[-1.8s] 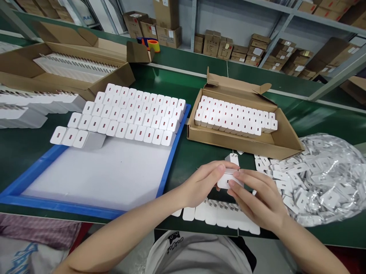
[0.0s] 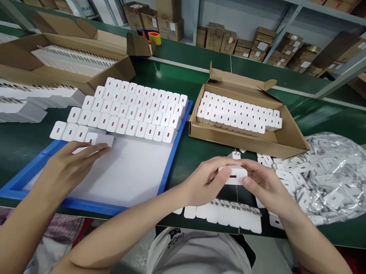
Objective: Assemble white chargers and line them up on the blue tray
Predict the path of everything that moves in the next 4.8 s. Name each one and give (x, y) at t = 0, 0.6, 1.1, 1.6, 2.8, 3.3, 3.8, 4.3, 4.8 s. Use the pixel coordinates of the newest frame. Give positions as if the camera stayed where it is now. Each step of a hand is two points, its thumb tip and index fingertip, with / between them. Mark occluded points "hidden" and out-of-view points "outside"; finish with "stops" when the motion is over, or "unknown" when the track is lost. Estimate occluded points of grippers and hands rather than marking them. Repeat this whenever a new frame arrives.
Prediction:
white USB charger: (233, 175) (238, 175) (239, 173) (234, 170) (283, 123) (268, 129) stops
white USB charger: (224, 213) (224, 213) (224, 213) (224, 213) (224, 213) (224, 213) (224, 213) (224, 213) (232, 170)
left hand: (232, 168)/(245, 167) (238, 178)/(245, 161) (236, 181)/(243, 160) (231, 170)/(236, 159) (228, 162)/(232, 149) (227, 160)/(230, 150) (225, 158)/(225, 151) (228, 242)/(231, 203) (231, 175)/(233, 157)
right hand: (240, 179)/(229, 165) (241, 182)/(238, 166) (241, 181)/(238, 162) (238, 173)/(234, 163) (285, 125)/(284, 117) (264, 123)/(263, 126) (263, 154)/(266, 158) (259, 164)/(261, 163) (262, 160)/(263, 154)

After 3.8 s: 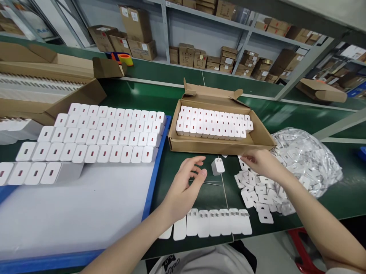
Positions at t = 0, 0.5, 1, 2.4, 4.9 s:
white USB charger: (214, 223) (214, 224) (212, 179) (203, 188) (214, 188)
white slotted charger cap: hidden hidden (244, 158) hidden (214, 190)
left hand: (205, 168)/(206, 161) (221, 254)/(220, 212) (211, 185)/(212, 166) (202, 164)/(213, 176) (168, 160)/(187, 167)
right hand: (242, 156)/(245, 159) (242, 165)/(243, 164) (242, 161)/(243, 156) unknown

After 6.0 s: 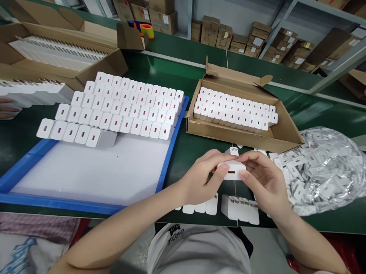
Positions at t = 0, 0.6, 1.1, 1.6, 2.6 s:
white USB charger: (232, 170) (239, 156) (273, 125) (274, 126) (272, 128)
white USB charger: (233, 151) (233, 151) (233, 151) (233, 151) (240, 165)
white slotted charger cap: (232, 173) (244, 159) hidden hidden hidden
left hand: (229, 166)/(241, 159) (226, 161)/(226, 145) (226, 160)/(228, 147) (224, 158)/(226, 147) (237, 168)/(241, 153)
right hand: (238, 169)/(238, 162) (247, 158)/(251, 142) (272, 117)/(271, 120) (272, 119)/(274, 117) (244, 174)/(254, 167)

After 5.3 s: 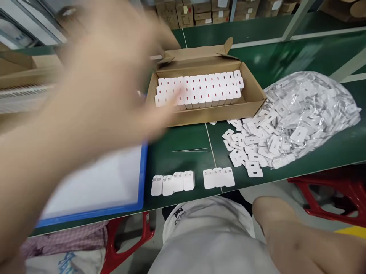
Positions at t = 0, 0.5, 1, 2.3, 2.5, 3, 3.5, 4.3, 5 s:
white USB charger: (209, 179) (219, 178) (187, 143) (175, 150) (180, 154) (177, 152) (178, 153) (180, 146) (177, 151)
white slotted charger cap: hidden hidden hidden (225, 135) (223, 136) (191, 135) (191, 135) (216, 131) (185, 152)

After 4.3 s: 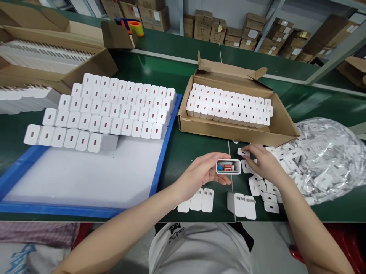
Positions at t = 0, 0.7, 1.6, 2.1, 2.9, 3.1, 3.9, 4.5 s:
white USB charger: (228, 166) (228, 172) (228, 170) (226, 166) (284, 115) (278, 123) stops
white USB charger: (207, 200) (207, 200) (207, 200) (207, 200) (207, 200) (207, 200) (207, 200) (224, 180)
white slotted charger cap: (244, 152) (228, 173) (229, 173) (228, 171) (284, 117) (277, 124) hidden hidden
left hand: (223, 152)/(233, 159) (224, 157)/(235, 164) (229, 170)/(239, 162) (225, 167)/(229, 156) (224, 164)/(222, 148) (226, 167)/(223, 151) (227, 173)/(224, 156) (229, 189)/(225, 176)
right hand: (245, 156)/(242, 152) (238, 185)/(229, 183) (237, 174)/(235, 164) (234, 173)/(232, 161) (286, 116)/(288, 110) (279, 123)/(280, 117) unknown

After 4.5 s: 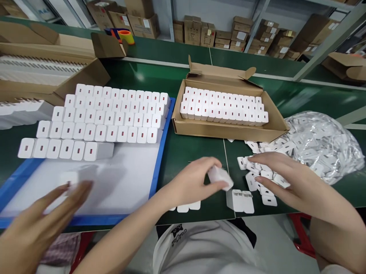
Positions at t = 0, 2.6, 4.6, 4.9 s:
left hand: (224, 185)/(221, 173) outside unknown

